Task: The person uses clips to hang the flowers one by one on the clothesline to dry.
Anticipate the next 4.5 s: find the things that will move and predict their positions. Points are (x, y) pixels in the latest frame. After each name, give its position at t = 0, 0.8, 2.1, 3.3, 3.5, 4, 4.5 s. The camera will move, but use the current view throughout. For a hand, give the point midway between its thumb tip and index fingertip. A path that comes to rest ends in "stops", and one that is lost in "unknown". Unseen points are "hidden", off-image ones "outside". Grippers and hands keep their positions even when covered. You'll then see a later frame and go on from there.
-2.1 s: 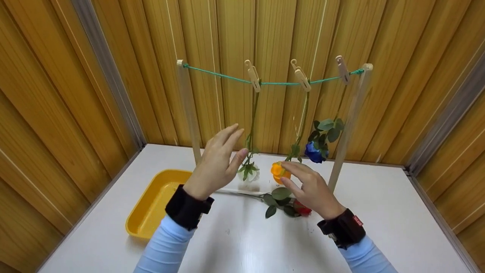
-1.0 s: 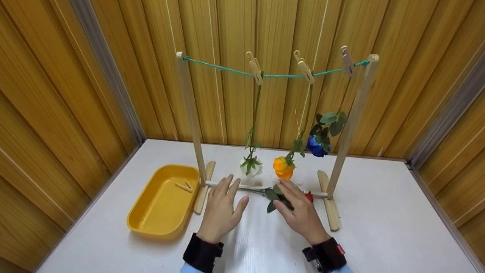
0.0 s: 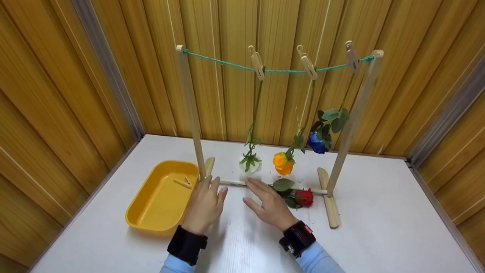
beige clothespin: (183, 183) hidden hidden hidden hidden (208, 177) (232, 184)
left hand: (226, 185) (200, 175) (195, 187) (192, 186) (195, 185) (218, 185) (240, 189)
right hand: (249, 192) (242, 181) (224, 184) (229, 185) (233, 185) (244, 183) (249, 185)

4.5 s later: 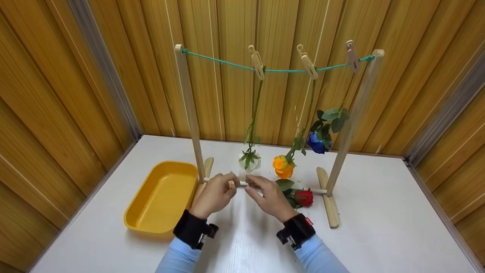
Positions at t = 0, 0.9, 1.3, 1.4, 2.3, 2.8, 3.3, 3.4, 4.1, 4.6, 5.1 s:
red rose with leafy stem: (285, 193) (285, 193) (285, 193) (285, 193) (285, 193) (285, 193) (277, 192) (277, 192) (279, 198) (284, 204) (288, 210)
beige clothespin: (232, 184) (249, 190) (252, 192) (253, 192) (250, 199) (248, 199) (245, 198) stops
left hand: (240, 190) (261, 196) (256, 189) (254, 188) (254, 201) (251, 203) stops
right hand: (249, 185) (257, 195) (258, 198) (258, 198) (259, 202) (264, 199) (272, 196) (272, 196) (274, 198) (279, 203) (283, 207)

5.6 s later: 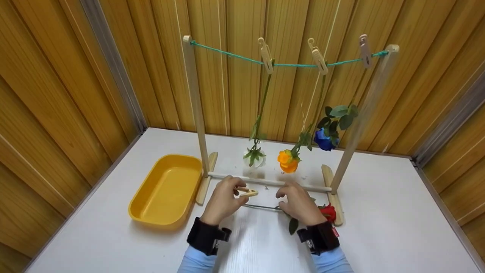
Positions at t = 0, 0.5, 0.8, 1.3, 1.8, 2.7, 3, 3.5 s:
red rose with leafy stem: (293, 210) (296, 210) (296, 210) (297, 209) (300, 204) (298, 196) (285, 189) hidden
beige clothespin: (246, 192) (246, 192) (245, 191) (243, 189) (241, 183) (232, 166) (229, 143) hidden
left hand: (250, 196) (249, 195) (249, 195) (248, 193) (244, 186) (237, 166) (234, 144) unknown
right hand: (283, 205) (270, 208) (270, 213) (271, 210) (272, 199) (272, 185) (271, 176) unknown

